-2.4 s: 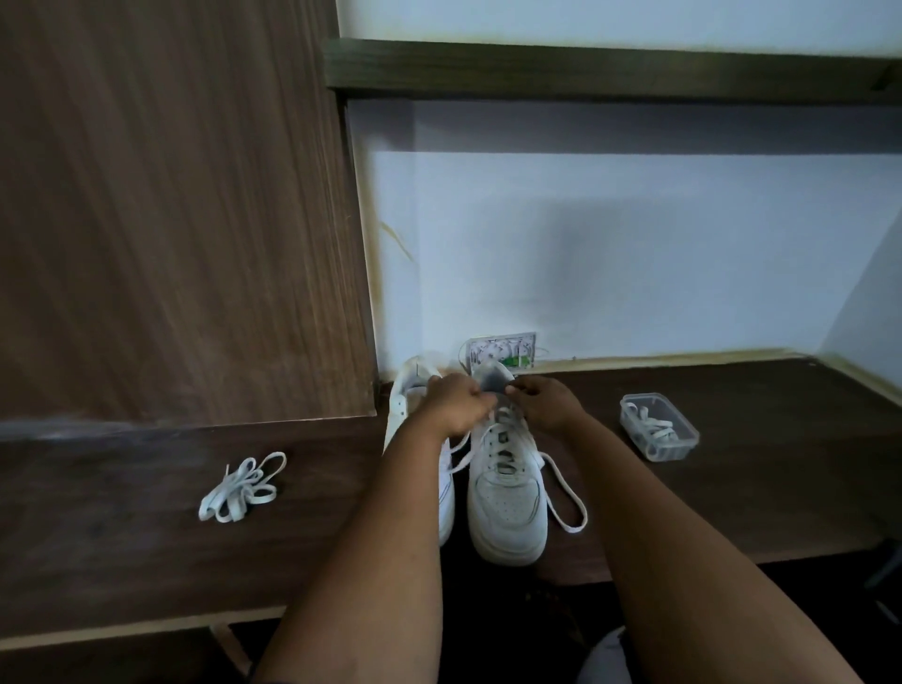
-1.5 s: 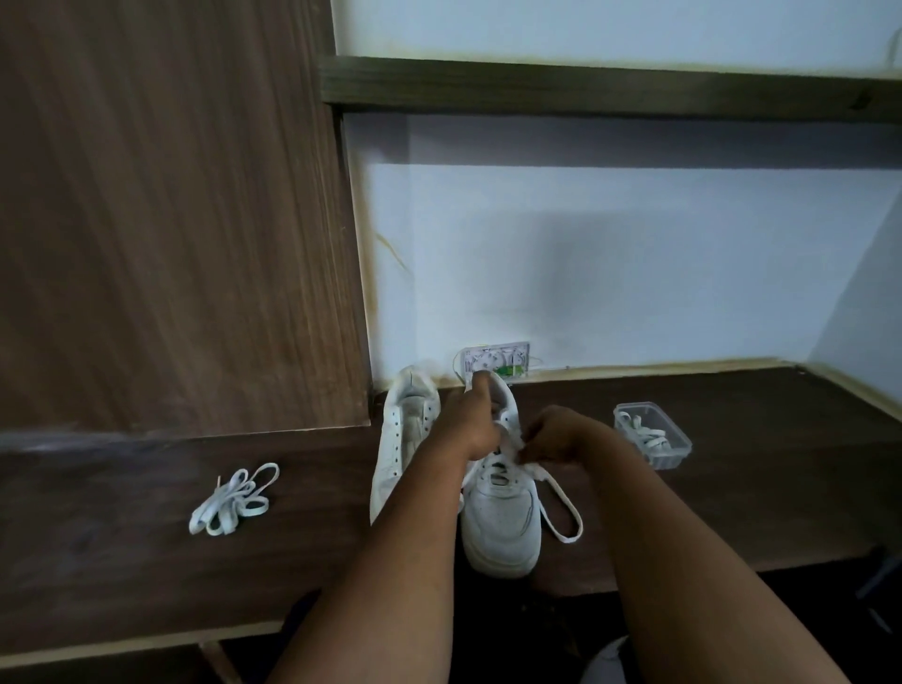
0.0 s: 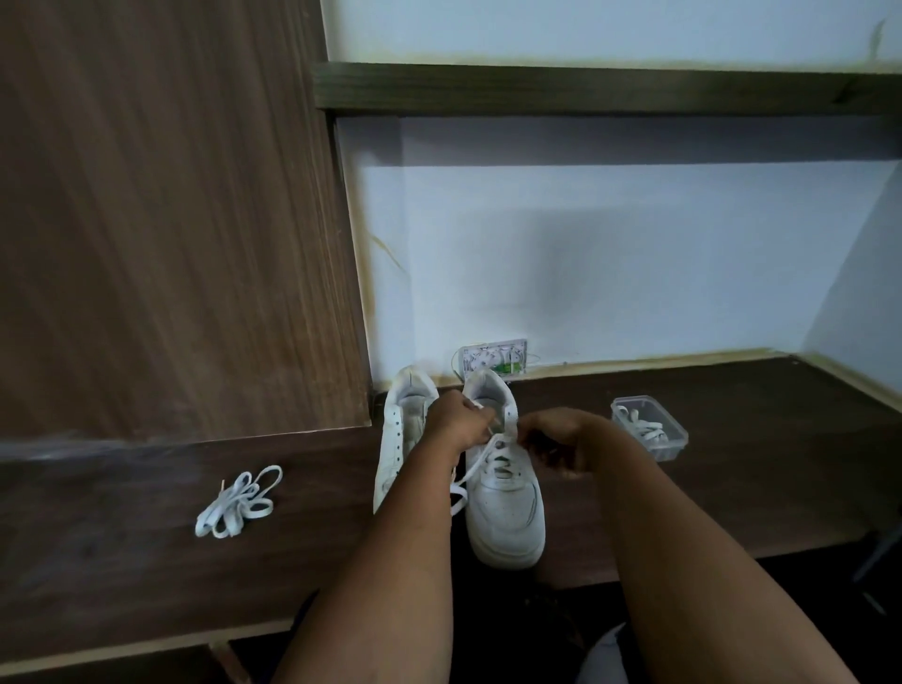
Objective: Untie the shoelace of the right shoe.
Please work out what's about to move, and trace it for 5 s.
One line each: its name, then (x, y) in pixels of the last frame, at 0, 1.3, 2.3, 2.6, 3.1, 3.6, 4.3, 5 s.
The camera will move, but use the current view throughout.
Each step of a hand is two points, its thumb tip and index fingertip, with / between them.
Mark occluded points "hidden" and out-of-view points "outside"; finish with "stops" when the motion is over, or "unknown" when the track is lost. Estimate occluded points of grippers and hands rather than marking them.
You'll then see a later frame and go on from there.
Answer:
white shoelace: (495, 454) (501, 455) (529, 475) (507, 465) (493, 441) (492, 465) (529, 435) (495, 458)
left hand: (491, 416)/(484, 419) (488, 418)/(486, 415) (503, 433)/(487, 437) (501, 428)/(496, 438) (408, 361)/(413, 356) (427, 403)/(410, 396) (496, 408)/(479, 427) (483, 411)/(472, 424)
right hand: (518, 436)/(530, 445) (505, 425)/(515, 439) (550, 477)/(570, 463) (499, 438)/(522, 458) (555, 400)/(553, 407) (523, 467)/(553, 472) (634, 406)/(631, 408) (489, 437)/(486, 440)

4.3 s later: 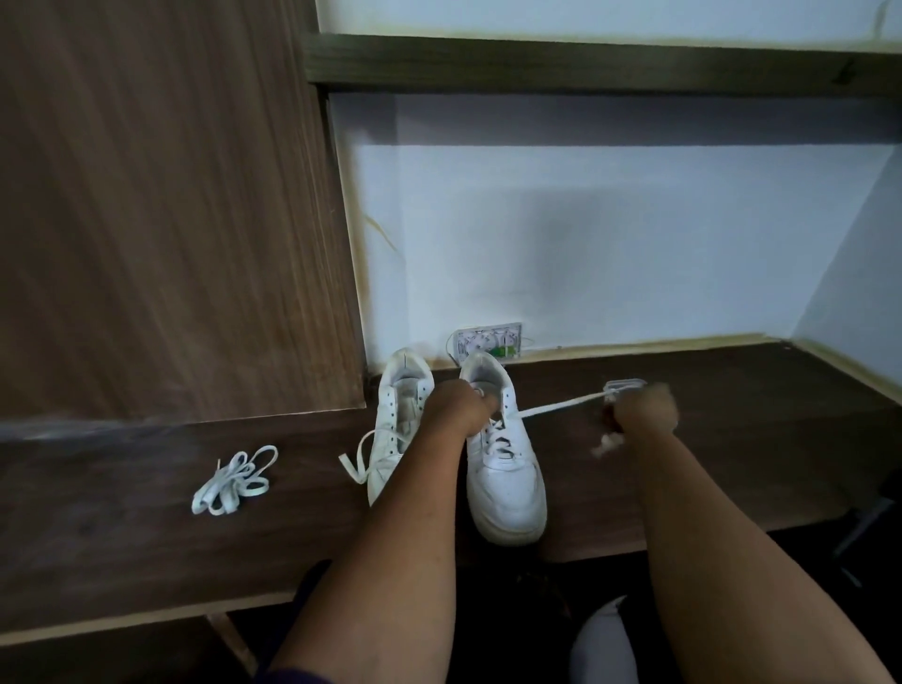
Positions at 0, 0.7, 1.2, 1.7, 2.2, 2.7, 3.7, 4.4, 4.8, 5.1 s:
white sneaker: (503, 456) (499, 459) (495, 453) (497, 455) (502, 458) (501, 459) (499, 457) (485, 449) stops
white shoelace: (521, 417) (488, 439) (517, 421) (524, 415) (528, 417) (527, 425) (505, 425) (474, 404) (463, 386) (460, 388)
left hand: (489, 390)/(472, 409) (476, 393)/(465, 406) (470, 393)/(461, 407) (474, 395)/(464, 412) (514, 426)/(503, 405) (506, 421)/(496, 410) (489, 414)/(487, 413) (426, 316)/(426, 331) (392, 265)/(387, 276) (434, 321)/(424, 318)
right hand: (626, 388)/(623, 391) (482, 418)/(479, 422) (578, 359)/(577, 390) (603, 343)/(598, 342) (535, 350)/(522, 319) (544, 400)/(523, 391) (492, 396)/(516, 397) (514, 396)/(522, 383) (512, 408)/(494, 412) (511, 392)/(507, 396)

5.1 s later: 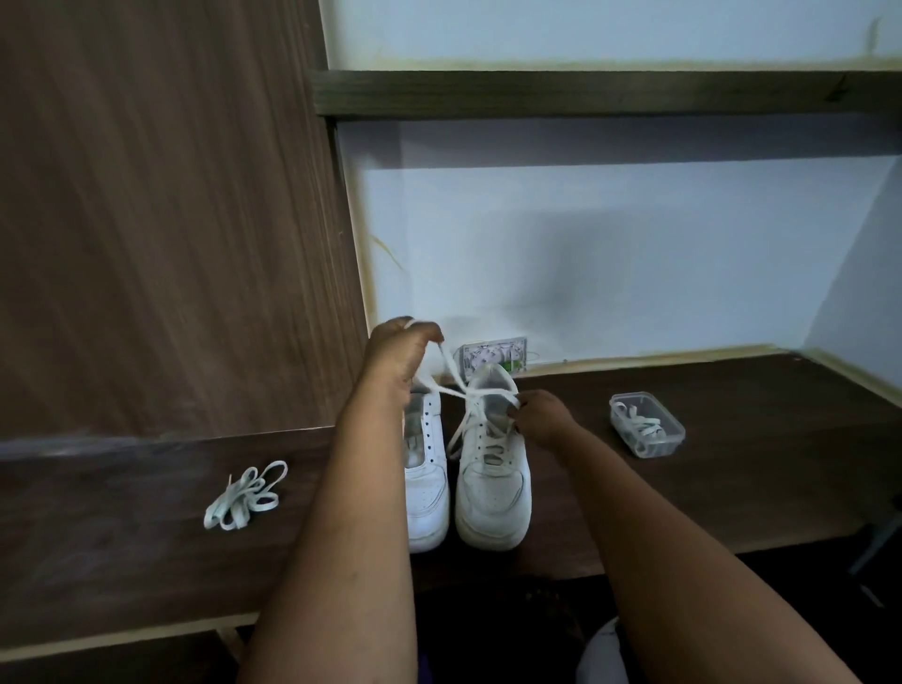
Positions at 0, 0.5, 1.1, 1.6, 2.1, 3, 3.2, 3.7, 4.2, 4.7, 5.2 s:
white shoelace: (464, 403) (497, 443) (464, 427) (482, 406) (486, 409) (507, 429) (507, 434) (490, 450) (481, 454) (540, 442) (507, 457)
left hand: (438, 338)/(428, 335) (498, 423)/(502, 417) (440, 376)/(445, 385) (506, 313)/(519, 330) (464, 299)/(478, 333) (417, 367)/(434, 379) (393, 346)/(403, 352) (469, 378)/(464, 365) (500, 416)/(502, 414) (485, 423)/(472, 439) (499, 436)/(488, 438)
right hand: (515, 407)/(512, 410) (506, 404)/(509, 411) (512, 408)/(516, 395) (501, 362)/(490, 371) (518, 371)/(515, 391) (579, 332)/(586, 345) (683, 319)/(669, 341) (492, 399)/(497, 402) (500, 396)/(502, 432) (675, 330)/(645, 374) (490, 408)/(499, 425)

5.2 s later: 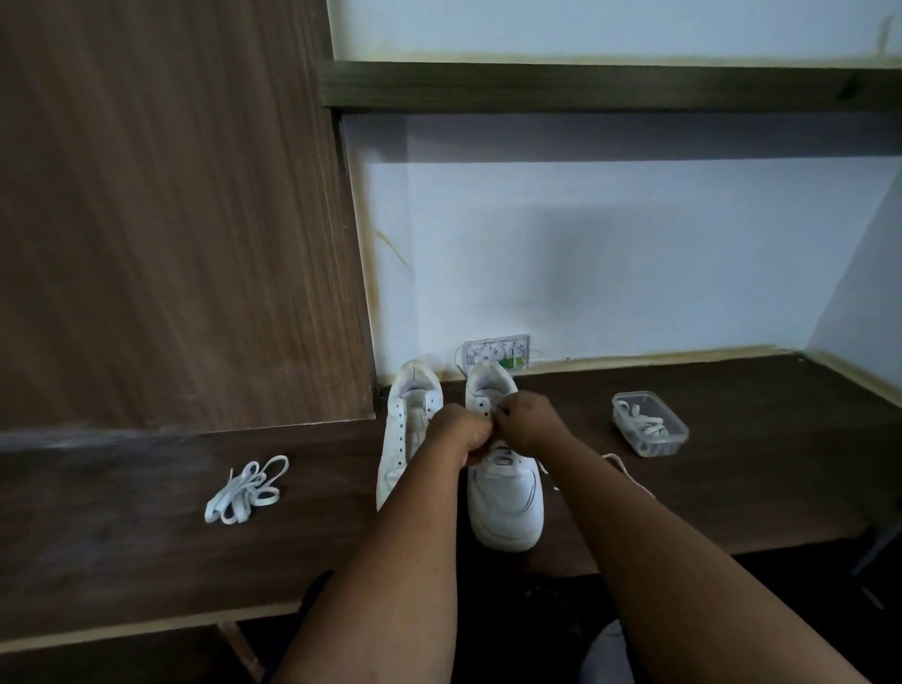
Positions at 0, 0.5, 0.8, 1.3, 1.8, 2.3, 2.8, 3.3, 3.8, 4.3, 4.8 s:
white shoelace: (510, 454) (507, 455) (512, 458) (510, 455) (512, 452) (506, 455) (487, 460) (435, 399) (500, 448) (524, 436) (466, 438)
left hand: (502, 433)/(490, 435) (490, 435)/(491, 432) (496, 446)/(493, 445) (497, 439)/(496, 441) (495, 435)/(491, 435) (492, 434)/(489, 440) (502, 445)/(478, 447) (354, 316)/(351, 338) (503, 449)/(476, 439) (529, 420)/(515, 405) (423, 363)/(378, 342)
right hand: (493, 406)/(502, 422) (487, 409)/(496, 431) (490, 419)/(495, 427) (490, 428)/(489, 428) (492, 423)/(492, 430) (492, 424)/(490, 428) (489, 422)/(490, 426) (491, 422)/(492, 426) (518, 428)/(534, 447) (519, 370)/(514, 375) (528, 425)/(524, 417)

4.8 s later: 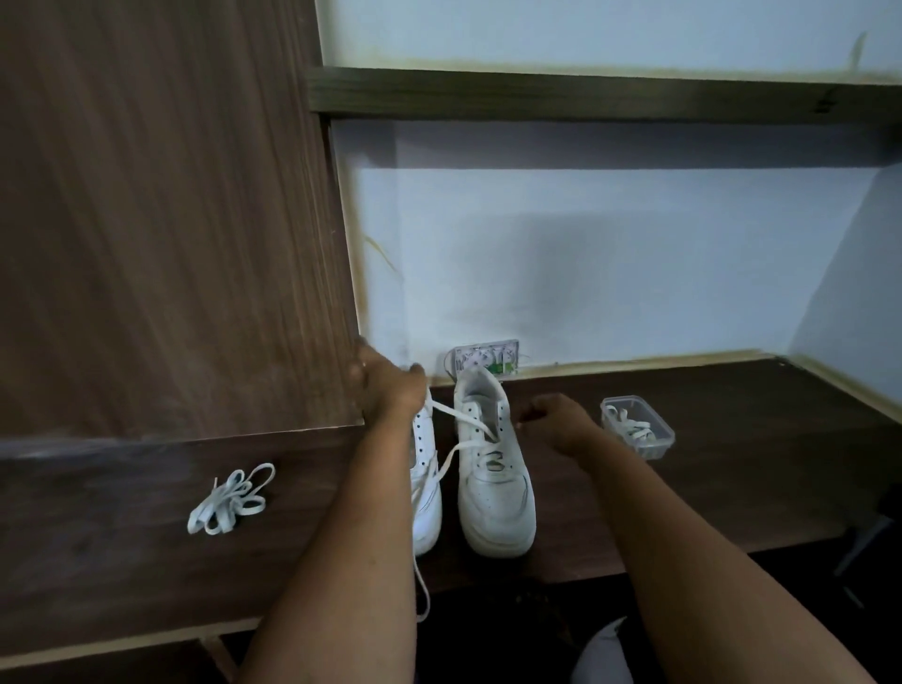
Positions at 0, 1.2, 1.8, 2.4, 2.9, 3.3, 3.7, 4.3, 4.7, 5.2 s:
white shoelace: (455, 444) (497, 458) (496, 445) (506, 450) (508, 456) (520, 462) (564, 508) (539, 498) (551, 481) (418, 404)
left hand: (412, 369)/(367, 348) (495, 412)/(485, 402) (466, 399)/(463, 390) (465, 399)/(463, 391) (468, 399)/(464, 389) (468, 399)/(464, 389) (469, 401)/(455, 388) (499, 443)/(492, 465) (481, 449)/(483, 452) (358, 293)/(383, 297)
right hand: (517, 431)/(513, 423) (513, 436)/(518, 455) (515, 432)/(523, 448) (557, 476)/(572, 492) (543, 501)/(552, 484) (502, 438)/(512, 440) (602, 506)/(609, 480) (540, 450)/(536, 457) (549, 403)/(546, 387) (492, 435)/(483, 433)

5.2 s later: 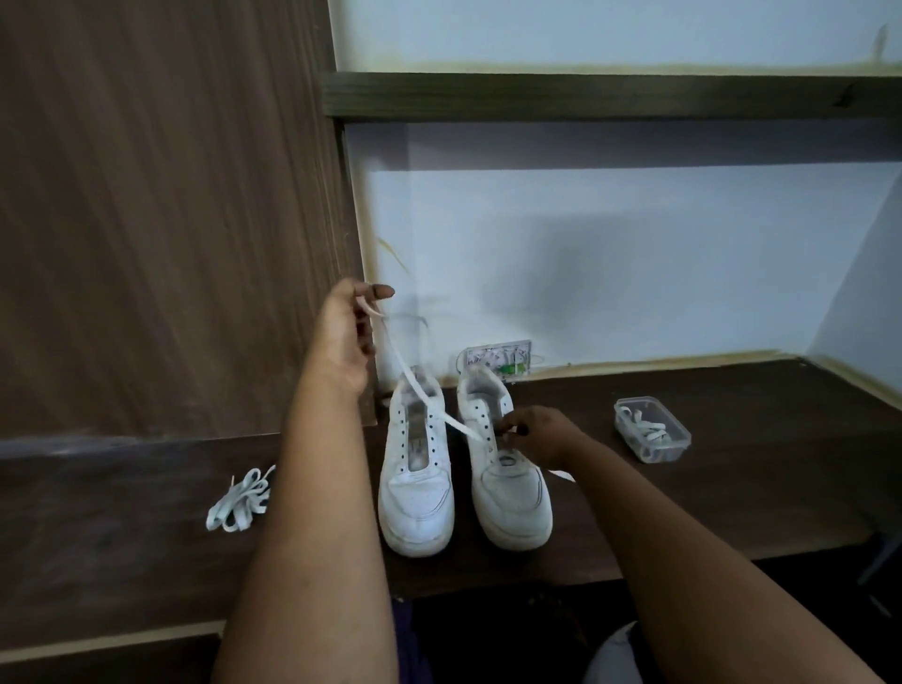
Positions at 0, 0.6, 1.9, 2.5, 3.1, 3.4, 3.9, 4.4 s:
white shoelace: (430, 405) (398, 448) (505, 440) (510, 443) (503, 466) (506, 449) (494, 443) (579, 486)
left hand: (370, 295)/(395, 299) (491, 409)/(467, 413) (485, 416)/(469, 436) (480, 419)/(474, 438) (495, 461)/(482, 450) (455, 443)/(461, 463) (487, 428)/(481, 443) (480, 427)/(467, 428)
right hand: (504, 436)/(495, 433) (496, 452)/(498, 447) (521, 408)/(514, 402) (520, 407)/(517, 404) (501, 451)/(495, 442) (512, 450)/(507, 437) (498, 440)/(509, 439) (595, 429)/(606, 436)

